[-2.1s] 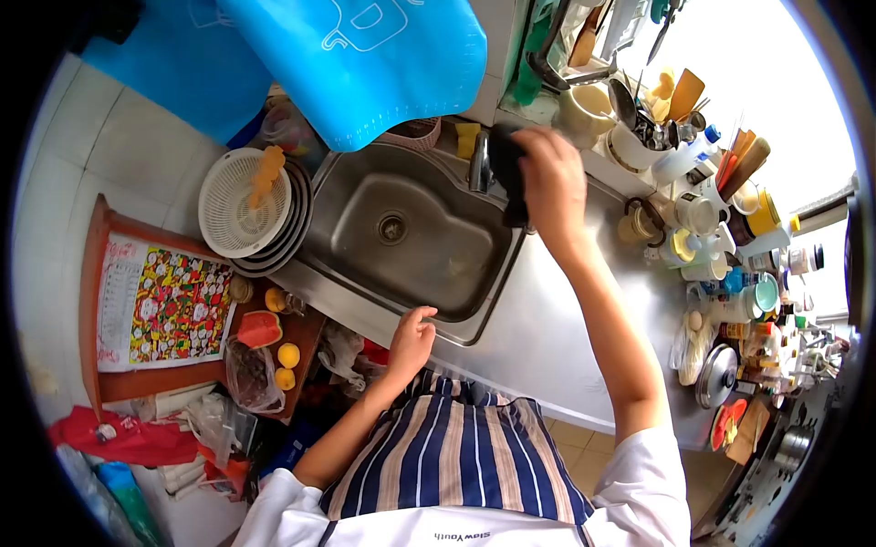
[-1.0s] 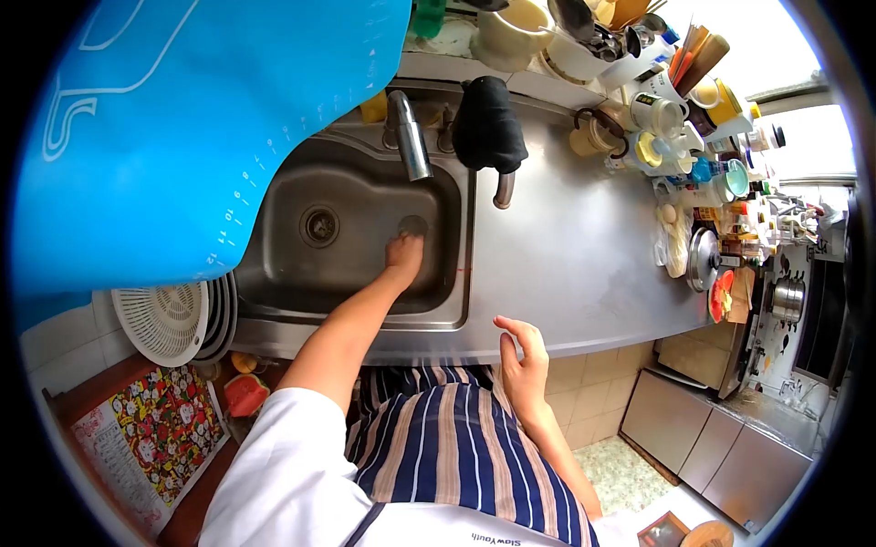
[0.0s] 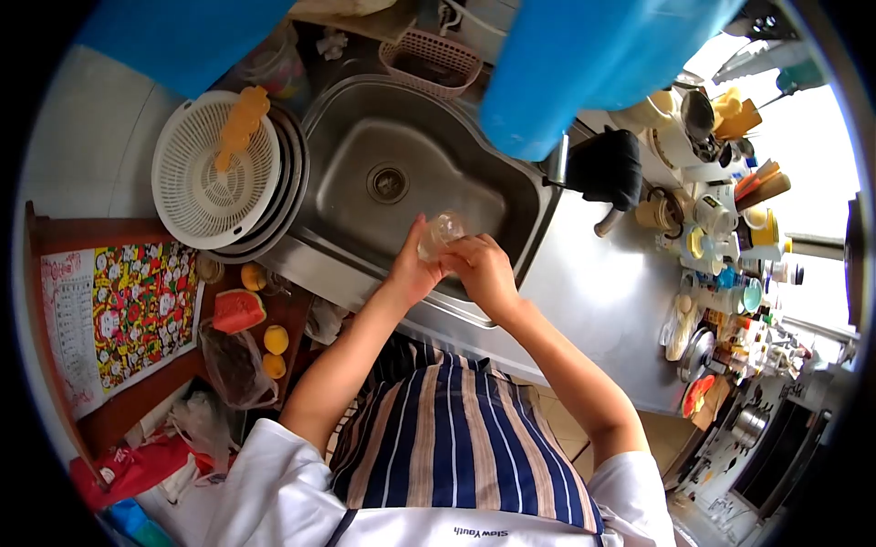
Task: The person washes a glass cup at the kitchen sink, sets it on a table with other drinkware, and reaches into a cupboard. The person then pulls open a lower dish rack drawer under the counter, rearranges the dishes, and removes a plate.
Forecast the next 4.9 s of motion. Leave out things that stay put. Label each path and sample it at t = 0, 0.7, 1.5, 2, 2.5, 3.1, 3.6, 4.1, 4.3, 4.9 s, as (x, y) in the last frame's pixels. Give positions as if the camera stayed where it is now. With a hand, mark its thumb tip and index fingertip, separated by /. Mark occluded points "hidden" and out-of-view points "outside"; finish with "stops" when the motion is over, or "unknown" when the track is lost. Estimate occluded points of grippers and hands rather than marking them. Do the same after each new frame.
clear glass cup: (441, 237) (438, 217) (437, 236) (434, 228) (429, 209) (433, 213) (439, 226) (434, 239) (439, 220) (441, 233)
left hand: (419, 216)/(452, 218) (409, 203)/(425, 205) (429, 208)/(450, 226) (403, 210)/(421, 208) (404, 195)/(430, 198) (416, 201)/(433, 211) (417, 200)/(434, 206) (439, 221)/(443, 234) (427, 209)/(429, 225) (417, 203)/(440, 209)
right hand: (449, 263)/(449, 256) (432, 225)/(426, 223) (466, 256)/(445, 257) (429, 238)/(425, 228) (433, 206)/(434, 222) (438, 195)/(437, 213) (436, 250)/(434, 238) (442, 259)/(444, 244) (428, 209)/(438, 223) (443, 238)/(442, 232)

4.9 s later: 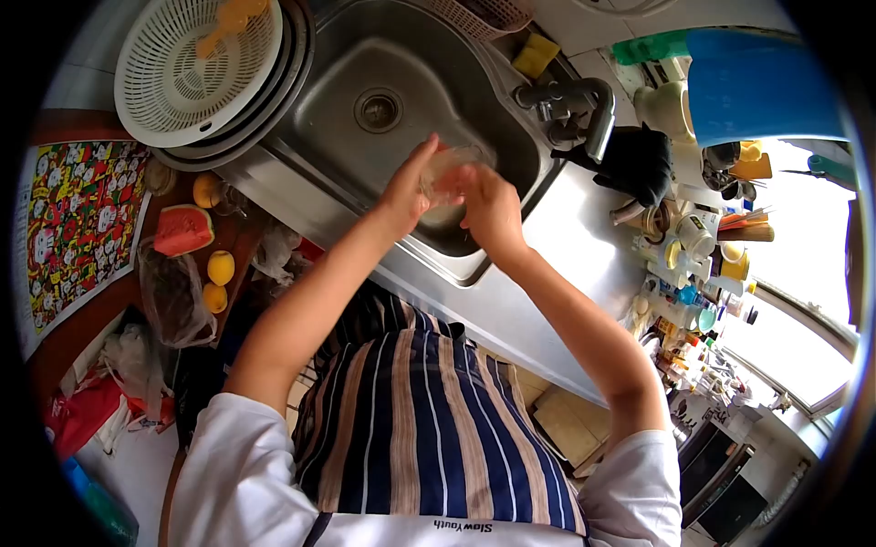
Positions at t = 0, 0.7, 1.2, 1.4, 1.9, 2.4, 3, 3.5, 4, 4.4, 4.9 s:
clear glass cup: (450, 175) (442, 177) (466, 173) (468, 176) (453, 156) (503, 161) (530, 165) (520, 162) (522, 162) (525, 165) (514, 166)
left hand: (433, 135)/(453, 149) (427, 157)/(446, 168) (458, 156)/(468, 173) (457, 150)/(459, 152) (433, 140)/(424, 141) (484, 141)/(492, 148) (524, 141)/(523, 151) (506, 135)/(514, 150) (511, 142)/(516, 164) (509, 136)/(512, 145) (496, 138)/(512, 146)
right hand: (455, 181)/(452, 174) (444, 180)/(444, 190) (460, 204)/(462, 196) (460, 183)/(457, 184) (514, 181)/(518, 154) (548, 145)/(557, 113) (550, 154)/(528, 164) (531, 168)/(518, 166) (539, 154)/(528, 156) (534, 156)/(515, 155) (529, 164)/(515, 159)

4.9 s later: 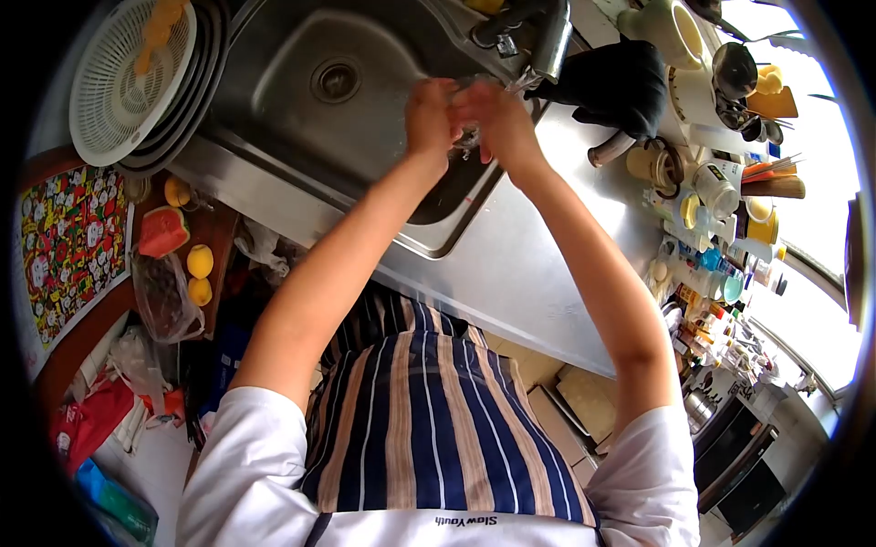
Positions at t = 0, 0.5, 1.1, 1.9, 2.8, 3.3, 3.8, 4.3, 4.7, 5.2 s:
clear glass cup: (464, 109) (475, 107) (463, 106) (450, 119) (456, 120) (475, 128) (479, 131) (486, 123) (485, 119) (484, 128)
left hand: (434, 81)/(458, 87) (469, 88)/(478, 94) (447, 82)/(462, 94) (435, 95)/(457, 108) (429, 108)/(461, 121) (442, 97)/(474, 104) (453, 103)/(471, 112) (479, 109)/(478, 98) (481, 94)/(484, 101) (493, 112)/(495, 99)
right hand: (482, 105)/(467, 102) (493, 90)/(479, 102) (473, 92)/(464, 104) (467, 125)/(465, 116) (464, 92)/(472, 114) (465, 86)/(482, 75) (481, 109)/(499, 86) (487, 81)/(483, 91) (490, 101)/(478, 99) (485, 91)/(488, 100)

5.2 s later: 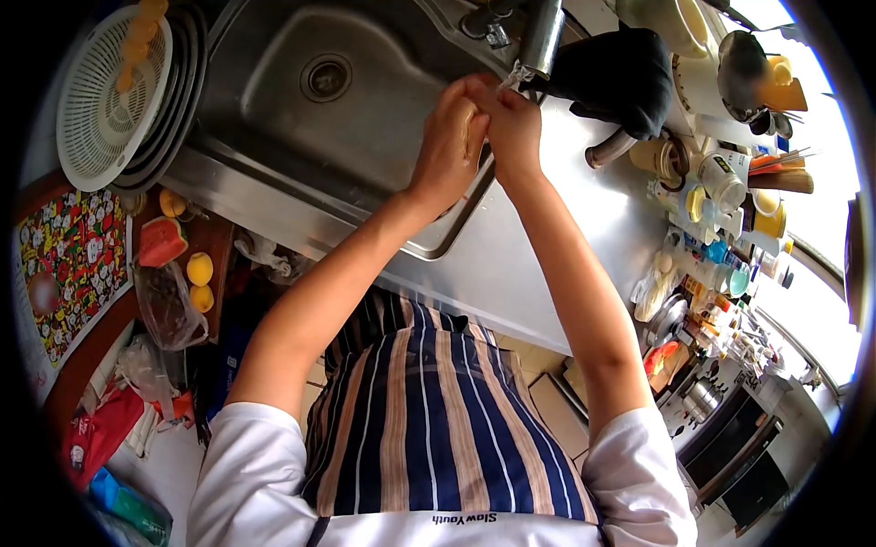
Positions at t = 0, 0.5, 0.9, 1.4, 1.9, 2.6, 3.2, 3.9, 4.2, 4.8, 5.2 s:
clear glass cup: (475, 126) (441, 119) (437, 112) (435, 116) (447, 124) (471, 133) (459, 127) (459, 131) (457, 144) (450, 130) (456, 156)
left hand: (483, 110)/(485, 96) (424, 77)/(438, 88) (410, 62)/(421, 76) (432, 91)/(445, 107) (446, 98)/(455, 134) (465, 110)/(488, 130) (445, 108)/(480, 126) (479, 150)/(449, 101) (462, 138)/(444, 115) (439, 92)/(442, 104) (471, 111)/(484, 121)
right hand: (476, 86)/(479, 95) (469, 120)/(465, 120) (450, 107)/(439, 117) (446, 98)/(438, 105) (430, 120)/(445, 125) (470, 99)/(460, 86) (460, 118)/(466, 89) (465, 123)/(460, 123) (470, 118)/(456, 131) (456, 139)/(448, 132) (434, 162)/(453, 149)

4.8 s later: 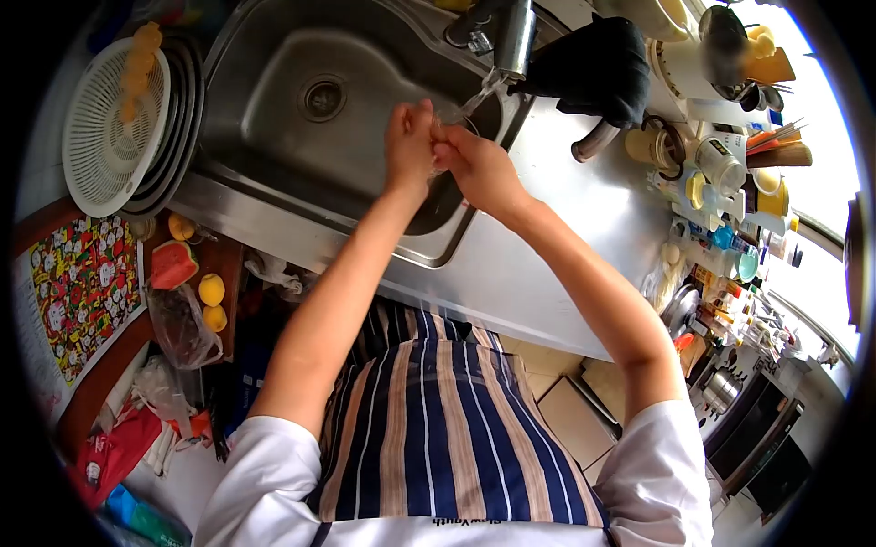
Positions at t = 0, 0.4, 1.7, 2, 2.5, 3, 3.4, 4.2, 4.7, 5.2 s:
clear glass cup: (441, 139) (449, 164) (449, 127) (436, 134) (383, 169) (413, 176) (382, 187) (487, 292) (350, 208) (380, 251)
left hand: (427, 103)/(431, 115) (460, 119)/(473, 127) (408, 111)/(427, 108) (412, 150)/(418, 149) (350, 151)/(360, 173) (356, 152)/(388, 169) (382, 207)/(384, 204) (411, 319)/(397, 309) (364, 200)/(347, 211) (379, 249)/(352, 257)
right hand: (446, 147)/(439, 141) (426, 171)/(445, 157) (485, 51)/(477, 41) (474, 114)/(444, 111) (406, 131)/(424, 109) (459, 124)/(411, 126) (444, 138)/(400, 132) (482, 375)/(502, 218) (434, 253)/(447, 213) (433, 323)/(422, 282)

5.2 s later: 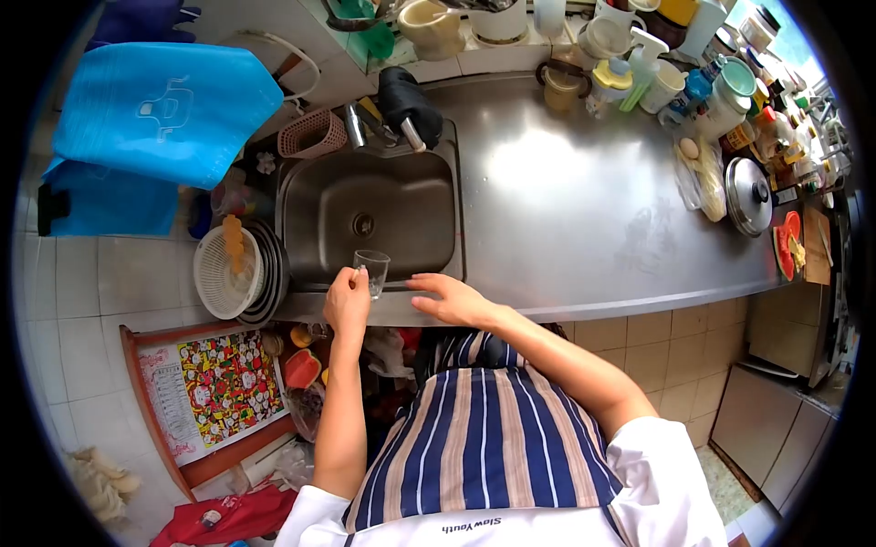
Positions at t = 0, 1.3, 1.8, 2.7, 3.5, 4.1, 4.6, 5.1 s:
clear glass cup: (370, 272) (648, 501) outside outside outside outside outside outside
left hand: (363, 269)/(357, 282) (650, 500)/(640, 496) outside outside outside outside stops
right hand: (415, 303)/(410, 285) (625, 514)/(627, 504) outside outside outside outside outside unknown

